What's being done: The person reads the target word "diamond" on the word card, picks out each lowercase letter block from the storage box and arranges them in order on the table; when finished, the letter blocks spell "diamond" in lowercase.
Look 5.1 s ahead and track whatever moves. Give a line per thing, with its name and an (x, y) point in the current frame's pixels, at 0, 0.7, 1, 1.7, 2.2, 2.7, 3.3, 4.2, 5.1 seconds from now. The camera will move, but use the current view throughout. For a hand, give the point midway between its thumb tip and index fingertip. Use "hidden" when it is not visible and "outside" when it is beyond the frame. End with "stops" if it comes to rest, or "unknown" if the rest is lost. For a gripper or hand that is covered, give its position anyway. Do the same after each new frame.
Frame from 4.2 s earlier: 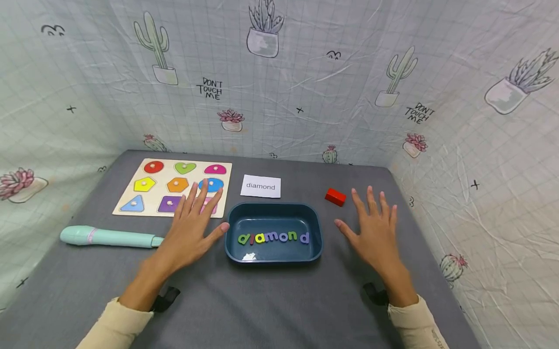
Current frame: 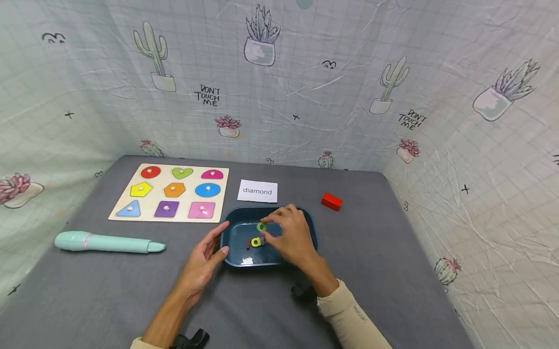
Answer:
green letter d block: (262, 227) (296, 219) (310, 220) (328, 227) (326, 230) stops
right hand: (259, 228) (295, 221) (310, 222) (327, 230) (325, 232) (325, 234) (320, 221) (259, 236) (243, 240)

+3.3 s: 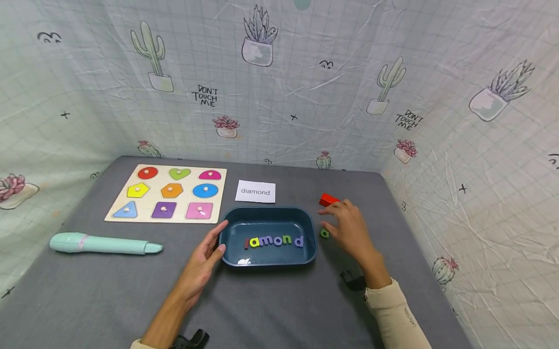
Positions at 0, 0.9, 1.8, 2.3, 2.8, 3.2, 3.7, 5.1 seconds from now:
red letter i block: (246, 244) (246, 244) (246, 244) (247, 244) (247, 243) (246, 240) (248, 236) (286, 231)
right hand: (318, 221) (257, 236) (241, 240) (242, 245) (241, 242) (240, 240) (244, 237) (284, 231)

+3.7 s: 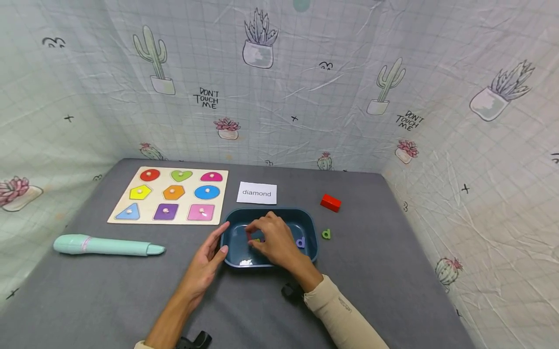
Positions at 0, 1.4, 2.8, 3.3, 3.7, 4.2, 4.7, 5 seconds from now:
red letter i block: (249, 237) (287, 232) (333, 233) (334, 235) (334, 235) (333, 234) hidden hidden
right hand: (245, 238) (285, 232) (331, 235) (333, 236) (332, 236) (327, 236) (326, 231) (319, 224)

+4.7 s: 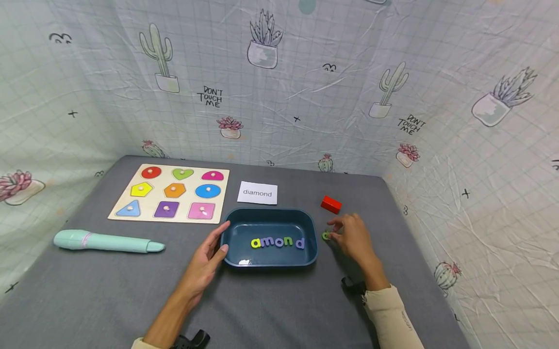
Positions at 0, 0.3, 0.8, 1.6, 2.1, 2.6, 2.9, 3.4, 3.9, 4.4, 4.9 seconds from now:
yellow letter a block: (256, 243) (256, 243) (256, 243) (256, 243) (256, 243) (255, 244) (256, 244) (255, 239) (258, 234) (271, 234) (285, 230)
right hand: (327, 232) (320, 225) (293, 229) (259, 239) (250, 243) (251, 244) (251, 246) (251, 242) (255, 237) (269, 237) (282, 233)

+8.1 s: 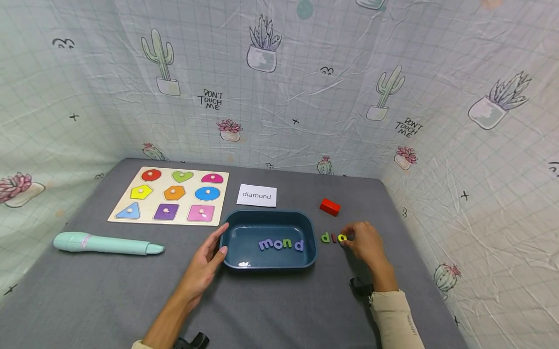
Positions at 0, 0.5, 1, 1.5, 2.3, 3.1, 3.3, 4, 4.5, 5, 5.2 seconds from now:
right hand: (341, 240) (341, 240) (335, 229) (316, 231) (283, 237) (261, 240) (259, 240) (260, 244) (261, 247) (260, 242) (260, 240)

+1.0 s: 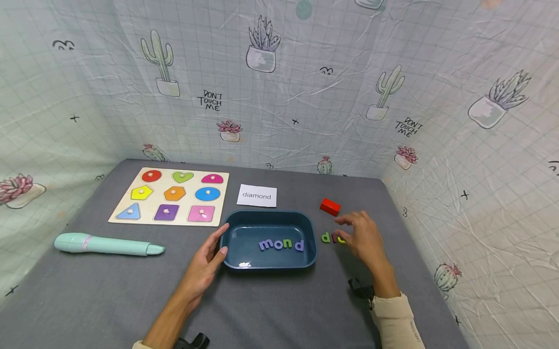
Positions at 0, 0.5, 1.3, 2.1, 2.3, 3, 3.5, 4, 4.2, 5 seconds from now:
purple letter m block: (266, 244) (266, 244) (266, 244) (266, 244) (266, 244) (266, 245) (265, 246) (264, 240) (264, 238) (267, 228)
right hand: (335, 229) (316, 231) (283, 237) (261, 240) (259, 240) (260, 244) (261, 247) (260, 242) (260, 240) (265, 229)

